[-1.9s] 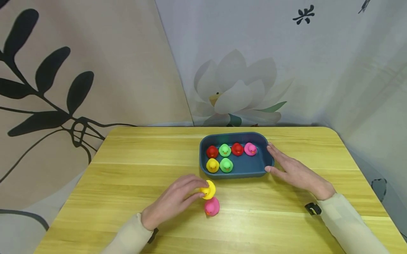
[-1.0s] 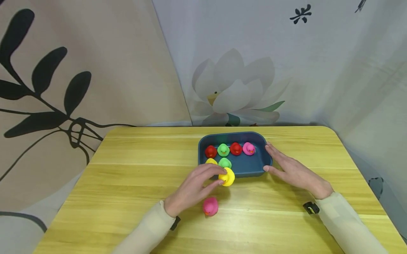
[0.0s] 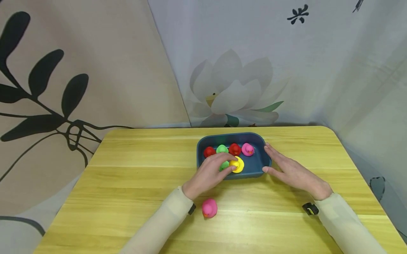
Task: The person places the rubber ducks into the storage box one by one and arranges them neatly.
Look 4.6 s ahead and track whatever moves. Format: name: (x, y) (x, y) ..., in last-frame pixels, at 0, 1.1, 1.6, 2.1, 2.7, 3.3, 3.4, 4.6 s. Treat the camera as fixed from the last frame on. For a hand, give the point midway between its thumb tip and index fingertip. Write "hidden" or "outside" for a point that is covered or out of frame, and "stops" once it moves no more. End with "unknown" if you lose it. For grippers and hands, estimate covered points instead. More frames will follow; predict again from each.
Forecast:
left hand: (233, 165) (236, 163) (237, 163) (237, 163) (228, 160) (208, 164) (205, 164) (199, 165)

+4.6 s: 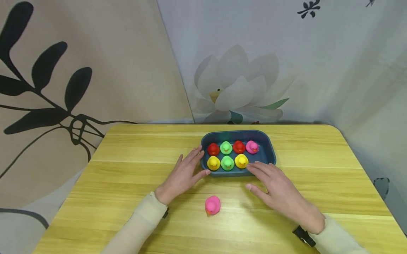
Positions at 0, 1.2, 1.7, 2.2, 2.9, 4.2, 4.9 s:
pink rubber duck: (212, 205) (212, 206) (212, 206) (212, 207) (221, 196) (243, 171) (253, 160)
right hand: (242, 176) (205, 206) (204, 209) (205, 208) (216, 198) (241, 172) (252, 160)

